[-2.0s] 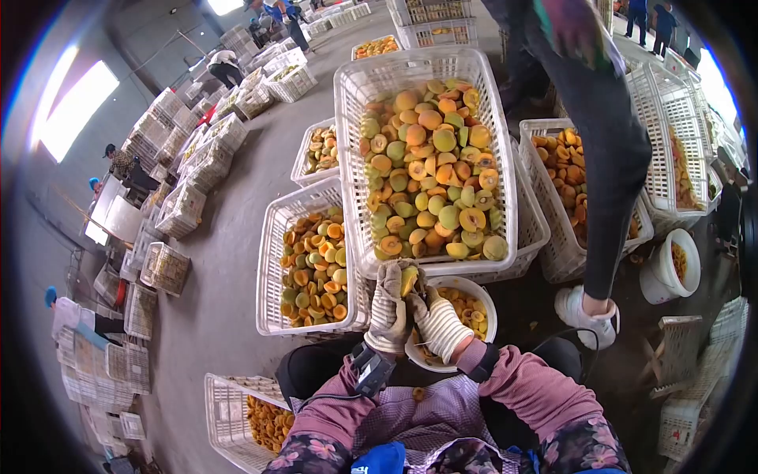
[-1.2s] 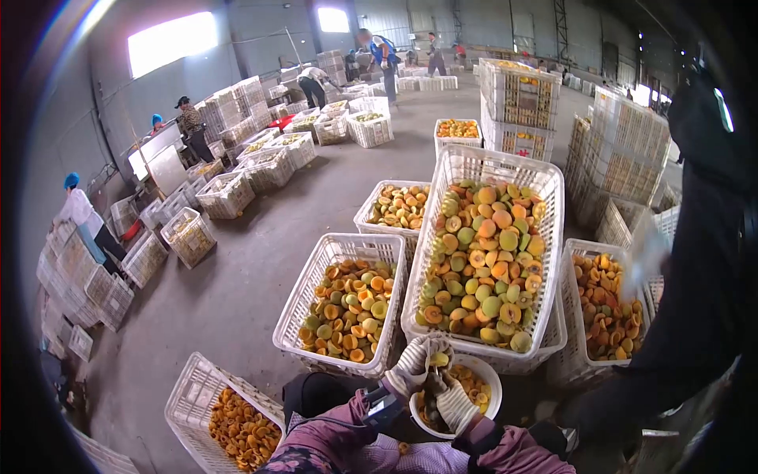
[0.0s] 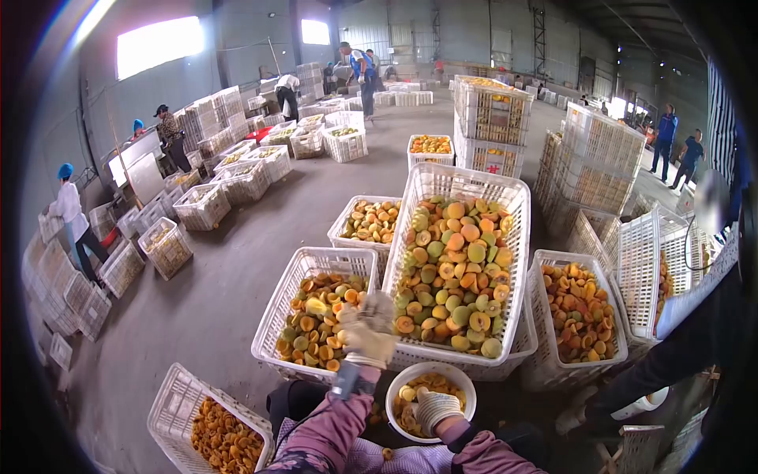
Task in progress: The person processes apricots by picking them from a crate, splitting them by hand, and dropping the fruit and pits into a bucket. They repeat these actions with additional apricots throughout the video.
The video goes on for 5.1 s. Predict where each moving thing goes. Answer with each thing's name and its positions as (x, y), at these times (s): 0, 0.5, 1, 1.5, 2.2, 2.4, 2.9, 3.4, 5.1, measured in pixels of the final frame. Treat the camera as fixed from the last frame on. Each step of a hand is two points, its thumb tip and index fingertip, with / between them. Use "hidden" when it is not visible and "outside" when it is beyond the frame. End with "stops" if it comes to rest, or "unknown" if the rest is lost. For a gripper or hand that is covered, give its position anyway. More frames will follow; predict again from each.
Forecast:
small metal pitting knife: (406, 396) (431, 383) (455, 368) (452, 373) (431, 388) (417, 393) (432, 378) (443, 374) (432, 384)
orange apricot half: hidden hidden (439, 334) (451, 360) (440, 375) (417, 362) hidden hidden hidden
orange apricot half: hidden hidden hidden hidden hidden hidden hidden (447, 363) (418, 375)
left hand: (351, 299)/(370, 295) (429, 338)/(433, 318) (435, 326)/(437, 323) (436, 342)/(450, 345) (440, 362)/(443, 365) (427, 352)/(424, 354) (423, 335)/(413, 317) (433, 352)/(449, 355) (399, 334)/(415, 336)
right hand: (411, 404)/(423, 398) (423, 407)/(432, 403) (449, 378)/(450, 374) (447, 377)/(451, 374) (422, 392)/(427, 387) (418, 396)/(410, 408) (436, 377)/(431, 389) (437, 378)/(440, 370) (438, 380)/(429, 399)

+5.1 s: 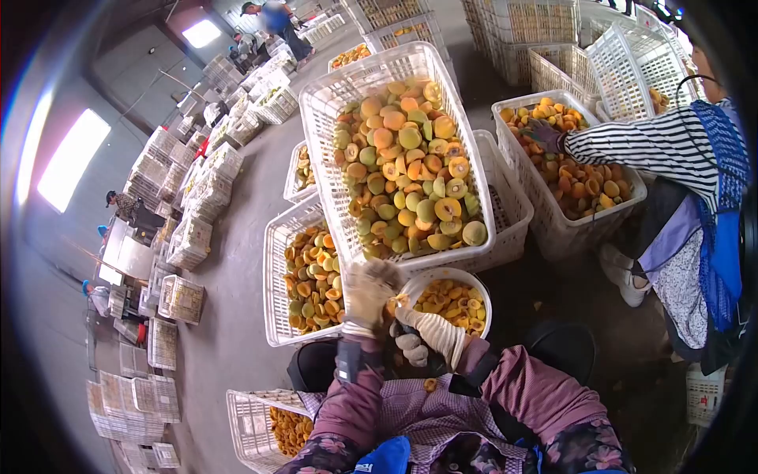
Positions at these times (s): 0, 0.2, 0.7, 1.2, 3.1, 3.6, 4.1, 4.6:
small metal pitting knife: (396, 314) (407, 303) (397, 304) hidden hidden hidden hidden (405, 317)
orange apricot half: (392, 303) (410, 286) (372, 274) hidden hidden hidden hidden hidden
yellow apricot half: hidden hidden hidden hidden hidden hidden (390, 243) (389, 305)
left hand: (349, 269)/(370, 263) (378, 276)/(406, 273) (359, 253)/(359, 261) (427, 220)/(419, 204) (394, 316)/(406, 327) (345, 231)/(346, 227) (387, 247)/(386, 240) (363, 283)/(391, 292)
right hand: (401, 307)/(400, 332) (408, 295)/(404, 317) (402, 308)/(403, 331) (434, 290)/(426, 300) (398, 355)/(394, 348) (417, 300)/(409, 320) (413, 297)/(415, 312) (399, 320)/(412, 312)

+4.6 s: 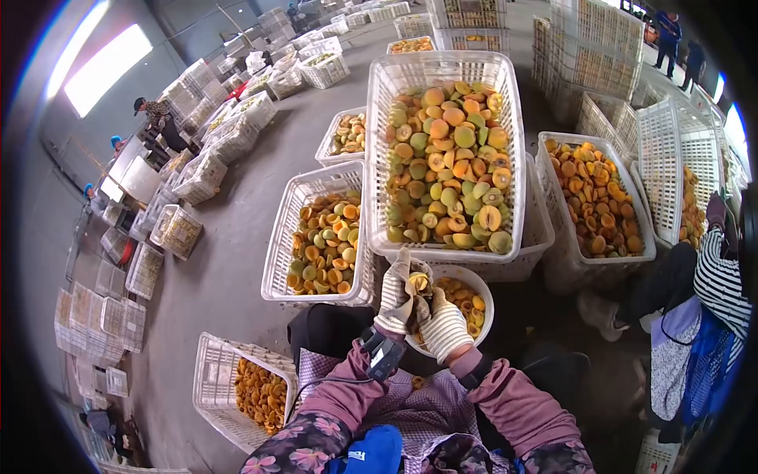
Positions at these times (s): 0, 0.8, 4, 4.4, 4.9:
small metal pitting knife: (424, 300) (411, 316) hidden (436, 290) (431, 293)
left hand: (401, 254)/(423, 271) (424, 300)/(429, 276) (436, 227)/(441, 229) (419, 254)/(432, 261) (412, 258)/(427, 263)
right hand: (419, 300)/(431, 297) (406, 314)/(400, 331) (446, 278)/(440, 285) (430, 293)/(436, 287) (425, 299)/(433, 293)

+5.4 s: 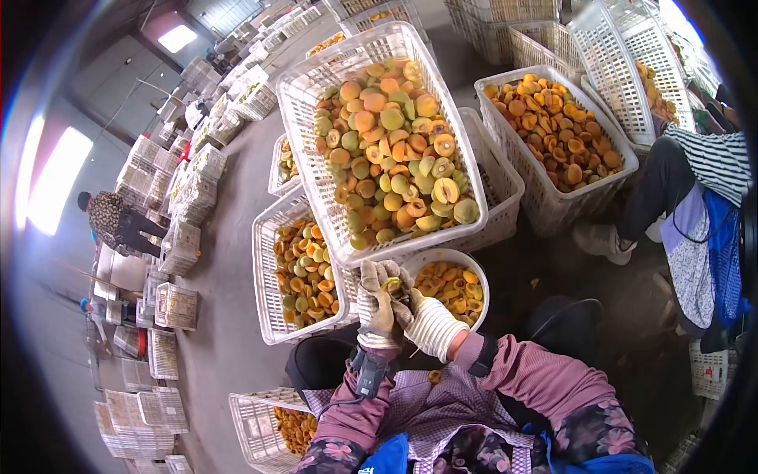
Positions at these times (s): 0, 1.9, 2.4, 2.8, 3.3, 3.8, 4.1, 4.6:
small metal pitting knife: (399, 297) hidden (412, 287) (409, 292) (403, 294) (397, 310) (395, 315) (413, 317)
pale yellow apricot half: hidden (410, 218) (408, 269) (399, 277) (392, 278) (392, 297) (390, 300) hidden
left hand: (367, 267)/(389, 271) (404, 205)/(408, 203) (390, 274)/(399, 254) (379, 267)/(393, 263) (374, 271)/(388, 268) (381, 283)/(392, 285) (378, 286)/(400, 291) (391, 236)/(383, 229)
right hand: (396, 305)/(401, 283) (420, 287)/(415, 301) (403, 294)/(409, 282) (401, 300)/(416, 291) (401, 305)/(415, 295) (393, 321)/(398, 312) (390, 327)/(400, 319) (408, 293)/(406, 308)

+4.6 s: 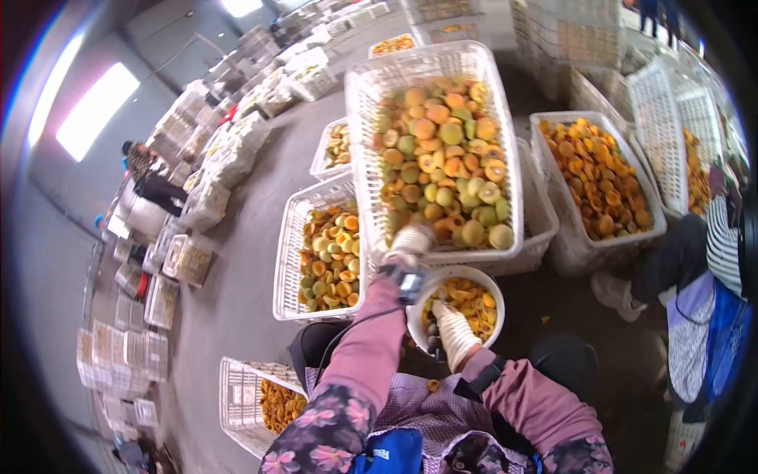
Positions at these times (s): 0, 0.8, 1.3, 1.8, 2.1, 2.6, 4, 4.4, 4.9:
small metal pitting knife: (434, 325) (434, 301) (424, 307) hidden hidden hidden (438, 300) (432, 306) hidden
yellow-green apricot half: hidden (430, 285) (411, 294) (346, 247) hidden hidden hidden hidden hidden
yellow apricot half: hidden hidden hidden hidden hidden hidden (434, 288) (426, 290) (421, 325)
left hand: (426, 244)/(419, 236) (418, 272)/(436, 281) (397, 267)/(414, 283) (338, 258)/(359, 248) (478, 240)/(476, 216) (415, 222)/(415, 215) (434, 277)/(437, 271) (412, 270)/(423, 272) (435, 304)/(437, 319)
right hand: (435, 301)/(429, 315) (426, 307)/(441, 297) (418, 314)/(412, 313) (419, 322)/(411, 336) (479, 275)/(469, 288) (460, 278)/(451, 285) (430, 302)/(426, 308) (423, 309)/(425, 303) (407, 333)/(405, 343)

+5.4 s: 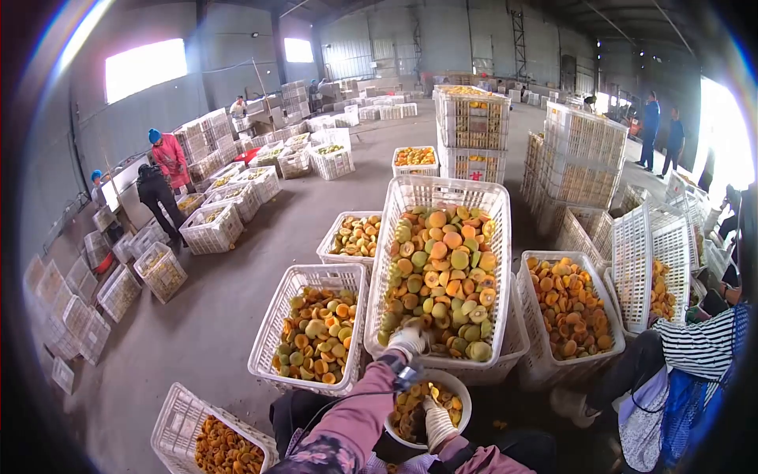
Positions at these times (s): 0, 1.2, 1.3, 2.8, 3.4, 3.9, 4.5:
small metal pitting knife: hidden (438, 399) (441, 396) (425, 390) hidden hidden hidden
greenish apricot half: hidden hidden (422, 332) (416, 377) (411, 373) (408, 401) hidden
left hand: (424, 333)/(420, 320) (413, 344)/(416, 333) (420, 337)/(423, 324) (413, 360)/(419, 368) (409, 353)/(415, 360) (424, 372)/(435, 372) (432, 333)/(432, 317)
right hand: (425, 397)/(414, 403) (430, 404)/(432, 404) (436, 394)/(437, 388) (415, 401)/(427, 395) (401, 395)/(410, 382) (385, 407)/(381, 401) (411, 410)/(418, 408)

